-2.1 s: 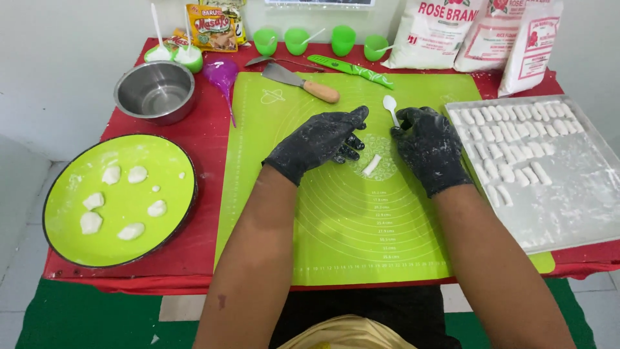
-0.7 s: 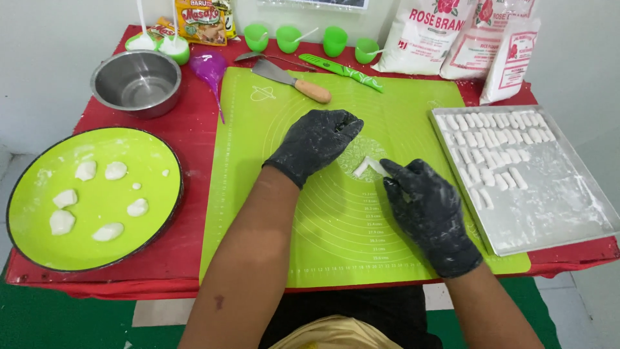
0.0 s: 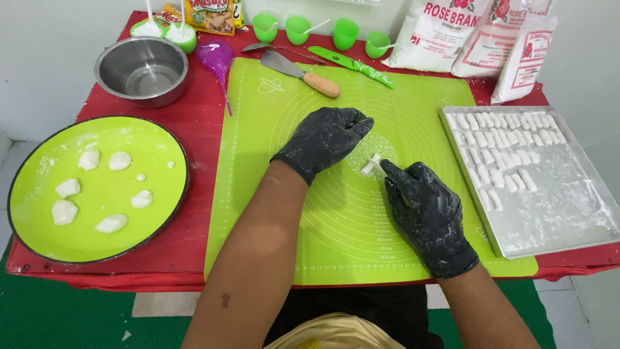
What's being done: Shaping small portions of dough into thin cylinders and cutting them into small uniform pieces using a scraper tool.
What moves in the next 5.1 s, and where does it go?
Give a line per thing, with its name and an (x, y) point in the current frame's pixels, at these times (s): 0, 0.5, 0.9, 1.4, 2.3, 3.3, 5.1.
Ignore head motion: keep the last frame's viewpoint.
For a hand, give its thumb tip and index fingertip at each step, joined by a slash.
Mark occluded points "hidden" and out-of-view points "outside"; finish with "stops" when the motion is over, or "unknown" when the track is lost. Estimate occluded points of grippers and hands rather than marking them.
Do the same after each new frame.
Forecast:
white plastic spoon: (379, 166) (377, 168) (378, 168) (376, 168) (400, 153) (390, 163) (387, 151)
left hand: (370, 120)/(363, 124) (375, 121)/(368, 125) (370, 118)/(364, 122) (370, 118)/(364, 122) (371, 118)/(364, 124) (382, 128)/(372, 137) (375, 119)/(367, 130)
right hand: (390, 190)/(384, 167) (391, 192)/(383, 170) (390, 184)/(381, 167) (391, 188)/(381, 172) (410, 167)/(404, 144) (408, 166)/(401, 160) (404, 155)/(397, 149)

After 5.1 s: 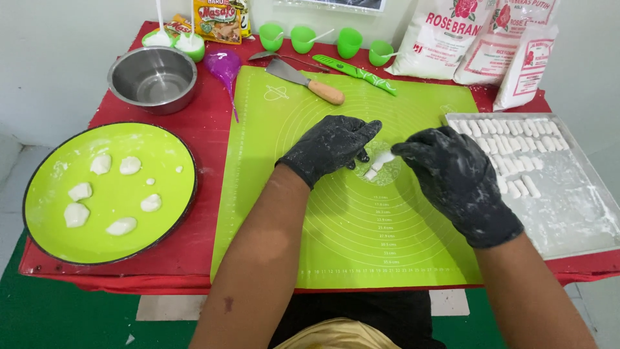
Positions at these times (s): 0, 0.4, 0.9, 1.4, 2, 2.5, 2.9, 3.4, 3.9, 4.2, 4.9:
white plastic spoon: (389, 156) (388, 175) (387, 175) (394, 172) (389, 176) (388, 175) (389, 172) (390, 175) (391, 175) (393, 111) (370, 89)
left hand: (377, 125)/(369, 135) (378, 127)/(370, 137) (377, 127)/(369, 138) (378, 128)/(370, 140) (377, 128)/(370, 141) (378, 127)/(371, 141) (381, 128)/(373, 142) (381, 128)/(373, 143) (381, 125)/(374, 141) (299, 61)/(307, 45) (244, 54)/(256, 34)
right hand: (406, 160)/(399, 154) (405, 176)/(399, 171) (402, 174)/(397, 170) (410, 172)/(405, 168) (405, 174)/(398, 169) (404, 177)/(398, 171) (405, 173)/(400, 168) (407, 178)/(400, 172) (410, 180)/(402, 169) (411, 116)/(396, 94) (309, 96)/(305, 78)

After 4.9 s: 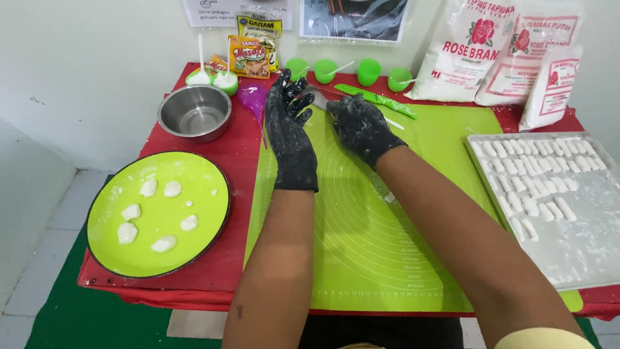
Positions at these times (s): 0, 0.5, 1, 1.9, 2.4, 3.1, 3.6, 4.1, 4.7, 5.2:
metal scraper with wooden handle: (334, 107) (457, 149) (475, 206) (459, 203) (455, 205) (462, 203) (461, 203) (455, 196) (454, 206) (451, 209)
left hand: (274, 90)/(285, 72) (365, 104)/(381, 109) (406, 146)/(408, 146) (401, 157)/(409, 144) (404, 150)/(410, 145) (399, 156)/(408, 144) (395, 164)/(410, 147) (401, 158)/(411, 146) (390, 170)/(405, 147) (394, 173)/(407, 148)
right hand: (333, 123)/(329, 107) (464, 154)/(460, 143) (480, 214)/(472, 196) (466, 213)/(456, 196) (463, 214)/(453, 198) (471, 212)/(461, 197) (472, 213)/(460, 197) (467, 207)/(455, 187) (462, 218)/(453, 201) (459, 219)/(452, 204)

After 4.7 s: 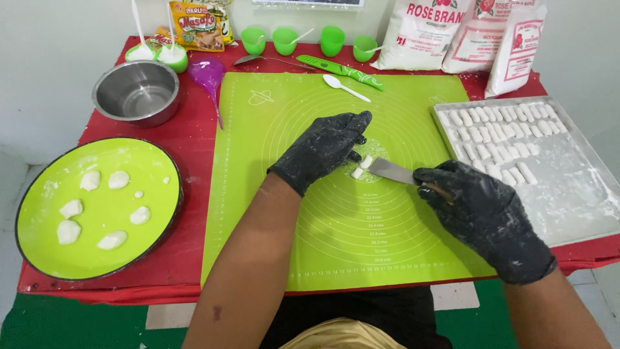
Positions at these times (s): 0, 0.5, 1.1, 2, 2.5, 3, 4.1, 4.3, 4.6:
metal scraper with wooden handle: (412, 178) (409, 182) (429, 142) (414, 168) (412, 173) (412, 170) (417, 172) (408, 170) (414, 171)
left hand: (356, 145)/(369, 120) (359, 148)/(371, 121) (358, 160)/(369, 120) (360, 132)/(372, 117) (360, 148)/(370, 121) stops
right hand: (426, 189)/(417, 173) (423, 191)/(416, 176) (444, 140)/(430, 131) (430, 177)/(419, 164) (431, 182)/(418, 169) (432, 180)/(419, 168) (436, 179)/(420, 167) (426, 178)/(413, 167) (432, 182)/(419, 168)

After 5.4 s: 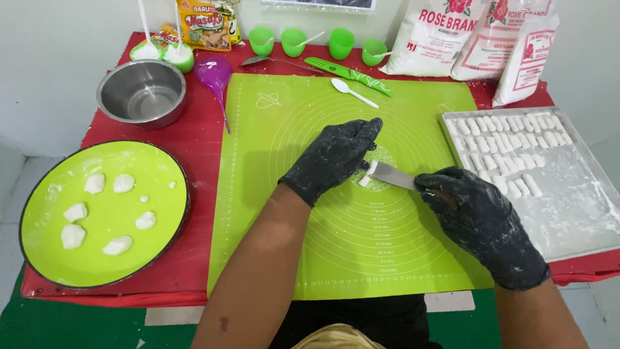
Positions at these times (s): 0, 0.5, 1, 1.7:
right hand: (432, 194)/(419, 181) (430, 202)/(424, 187) (424, 202)/(421, 183) (420, 200)/(417, 182)

